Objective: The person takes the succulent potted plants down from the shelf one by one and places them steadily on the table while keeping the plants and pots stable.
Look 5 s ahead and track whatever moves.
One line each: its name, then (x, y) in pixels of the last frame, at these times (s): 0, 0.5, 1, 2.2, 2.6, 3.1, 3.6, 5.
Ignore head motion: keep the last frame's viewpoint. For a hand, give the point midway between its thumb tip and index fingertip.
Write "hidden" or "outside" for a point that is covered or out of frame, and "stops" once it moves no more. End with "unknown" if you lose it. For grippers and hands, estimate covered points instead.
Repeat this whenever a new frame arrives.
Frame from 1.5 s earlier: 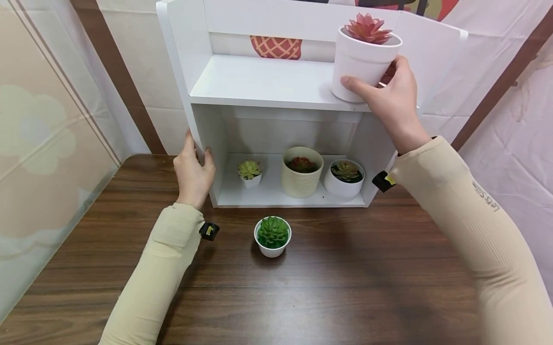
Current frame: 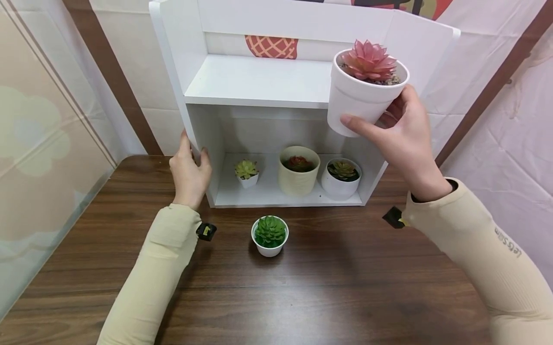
pink succulent in white round pot: (365, 88) (359, 110) (352, 130) (343, 162) (339, 170) (335, 180) (330, 190) (323, 212)
right hand: (349, 100) (343, 118) (338, 138) (328, 167) (325, 175) (322, 186) (319, 197) (313, 216)

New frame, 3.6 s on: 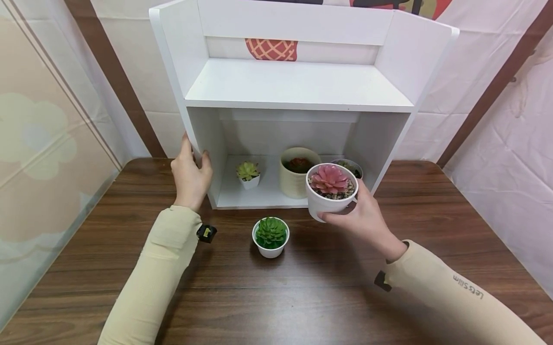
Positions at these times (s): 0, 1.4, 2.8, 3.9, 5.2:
pink succulent in white round pot: (330, 191) (324, 212) (325, 218) (329, 221) (317, 228)
right hand: (319, 197) (314, 217) (316, 222) (319, 225) (320, 207)

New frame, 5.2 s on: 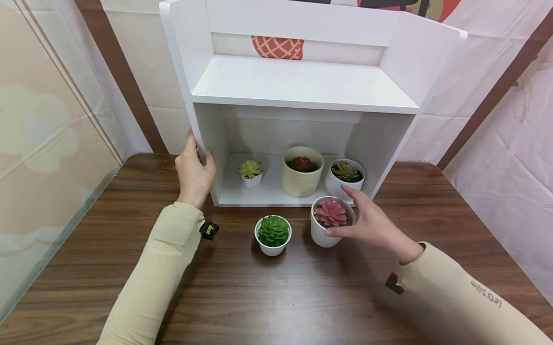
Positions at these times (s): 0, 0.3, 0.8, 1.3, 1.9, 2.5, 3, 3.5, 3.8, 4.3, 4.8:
right hand: (323, 207) (310, 197) (281, 189) (255, 183) (247, 186) (240, 185) (240, 177) stops

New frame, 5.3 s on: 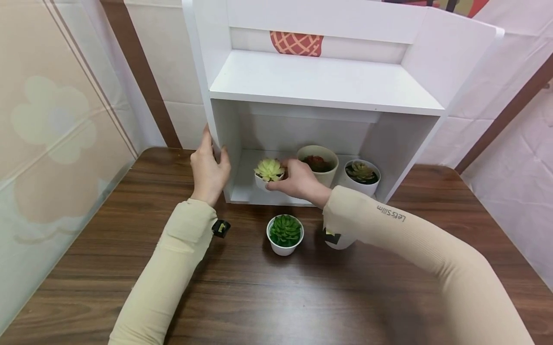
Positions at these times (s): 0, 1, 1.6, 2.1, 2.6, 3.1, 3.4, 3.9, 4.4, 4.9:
yellow-green succulent in small white pot: (270, 174) (279, 198) (276, 220) (272, 243) (273, 261) (278, 276) (279, 276) (281, 272) (283, 268) (282, 268)
right hand: (260, 180) (273, 201) (271, 223) (267, 246) (270, 262) (273, 277) (274, 277) (275, 275) (278, 270) (283, 268)

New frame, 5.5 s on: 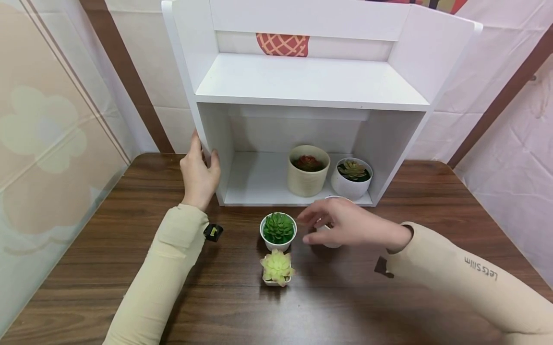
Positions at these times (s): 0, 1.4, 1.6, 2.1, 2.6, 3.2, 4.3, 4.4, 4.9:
right hand: (290, 231) (297, 161) (296, 160) (294, 160) (294, 163) (296, 162) (299, 153) (299, 151) (303, 155)

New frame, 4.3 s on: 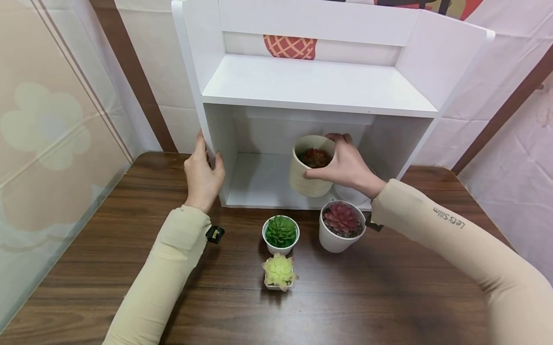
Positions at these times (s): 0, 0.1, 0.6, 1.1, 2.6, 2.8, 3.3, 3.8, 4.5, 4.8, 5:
pink succulent in white round pot: (341, 225) (341, 225) (341, 225) (341, 225) (341, 225) (341, 225) (341, 225) (346, 215) (346, 209) stops
red-orange succulent in cream pot: (313, 166) (313, 165) (317, 170) (321, 185) (336, 268) (336, 272) (332, 269) (330, 263) (328, 255) stops
right hand: (304, 155) (304, 154) (309, 158) (312, 173) (322, 259) (322, 262) (319, 260) (317, 256) (317, 251) stops

